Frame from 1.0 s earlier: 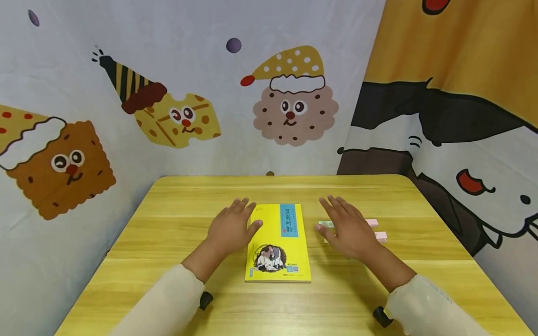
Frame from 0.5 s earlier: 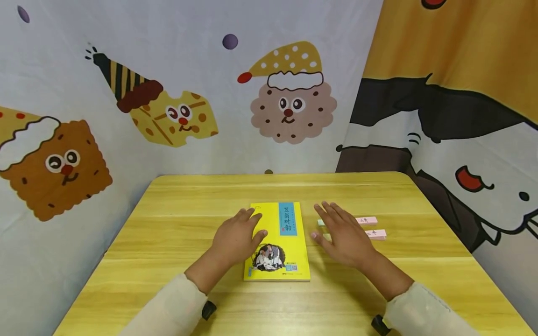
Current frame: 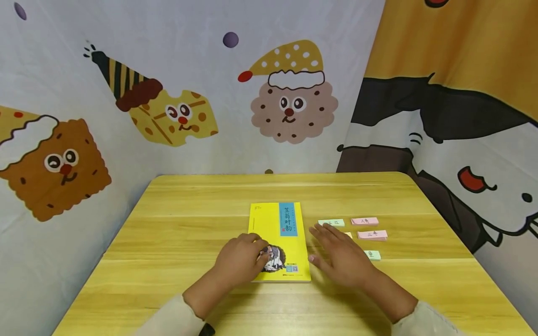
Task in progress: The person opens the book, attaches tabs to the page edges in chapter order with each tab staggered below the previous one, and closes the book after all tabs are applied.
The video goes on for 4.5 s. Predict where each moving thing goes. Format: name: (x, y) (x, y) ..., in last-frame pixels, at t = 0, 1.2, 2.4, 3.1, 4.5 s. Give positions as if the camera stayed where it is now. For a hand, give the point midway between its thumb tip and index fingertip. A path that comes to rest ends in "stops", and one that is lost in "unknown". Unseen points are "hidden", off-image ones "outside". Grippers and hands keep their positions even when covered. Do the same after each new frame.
yellow paperback book: (278, 240) (278, 240) (278, 239) (275, 238) (261, 237)
left hand: (269, 253) (268, 277) (270, 276) (276, 266) (243, 258)
right hand: (312, 243) (310, 267) (314, 267) (307, 260) (297, 272)

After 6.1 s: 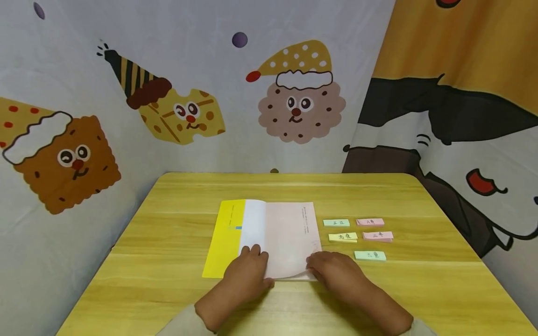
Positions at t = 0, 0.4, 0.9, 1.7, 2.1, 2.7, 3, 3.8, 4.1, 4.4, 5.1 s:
left hand: (270, 277) (270, 276) (266, 273) (264, 238) (257, 234) (266, 256) (269, 267) (264, 271) (267, 272) (269, 273) (274, 269)
right hand: (311, 270) (310, 269) (314, 253) (315, 273) (315, 274) (315, 273) (315, 273) (315, 274) (316, 273) (316, 270) (301, 256)

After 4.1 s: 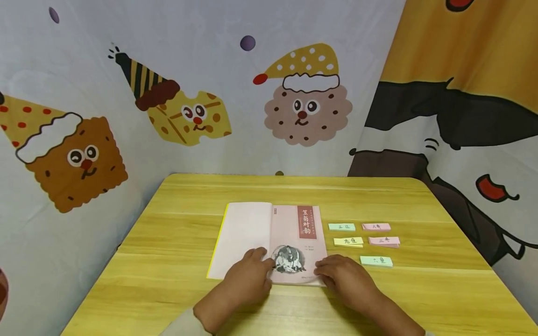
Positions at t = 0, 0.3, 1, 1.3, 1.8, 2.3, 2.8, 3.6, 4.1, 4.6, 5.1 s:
left hand: (272, 275) (274, 276) (278, 272) (278, 272) (272, 257) (263, 239) (256, 240) (272, 264) (267, 268) (269, 268) (275, 269)
right hand: (321, 277) (321, 274) (306, 259) (304, 260) (308, 258) (312, 284) (312, 285) (312, 284) (313, 283) (312, 282) (314, 272)

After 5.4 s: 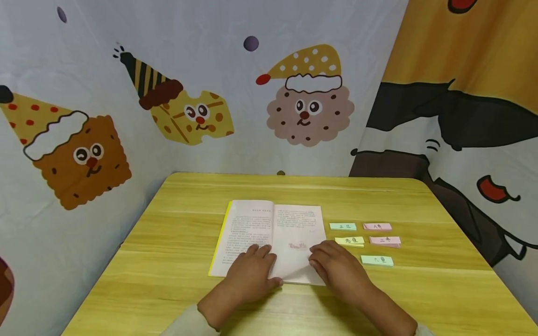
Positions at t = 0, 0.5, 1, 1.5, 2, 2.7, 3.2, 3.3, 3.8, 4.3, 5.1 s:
left hand: (279, 272) (279, 273) (275, 258) (269, 240) (262, 236) (265, 257) (270, 264) (269, 264) (268, 267) (275, 271) (278, 275)
right hand: (312, 264) (305, 262) (310, 246) (309, 276) (310, 278) (310, 279) (311, 279) (311, 279) (311, 278) (313, 277) (310, 263)

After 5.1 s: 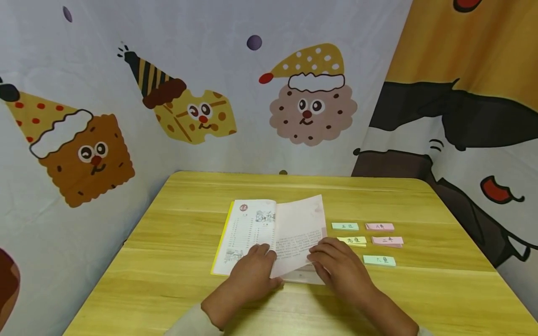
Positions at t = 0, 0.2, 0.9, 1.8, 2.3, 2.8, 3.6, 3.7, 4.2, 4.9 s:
left hand: (280, 274) (279, 272) (274, 254) (271, 237) (271, 246) (273, 251) (270, 269) (271, 270) (279, 275) (278, 269)

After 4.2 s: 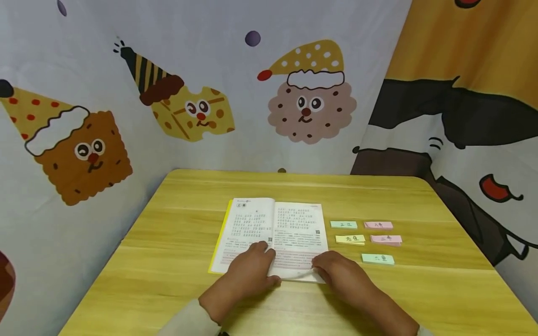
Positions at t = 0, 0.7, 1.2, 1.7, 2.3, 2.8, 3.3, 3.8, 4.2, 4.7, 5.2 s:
left hand: (277, 274) (276, 268) (275, 267) (276, 267) (270, 237) (265, 235) (279, 262) (274, 267) (271, 265) (279, 270) (278, 269)
right hand: (315, 270) (314, 253) (321, 262) (319, 273) (317, 277) (316, 277) (317, 277) (317, 277) (317, 276) (315, 267) (309, 259)

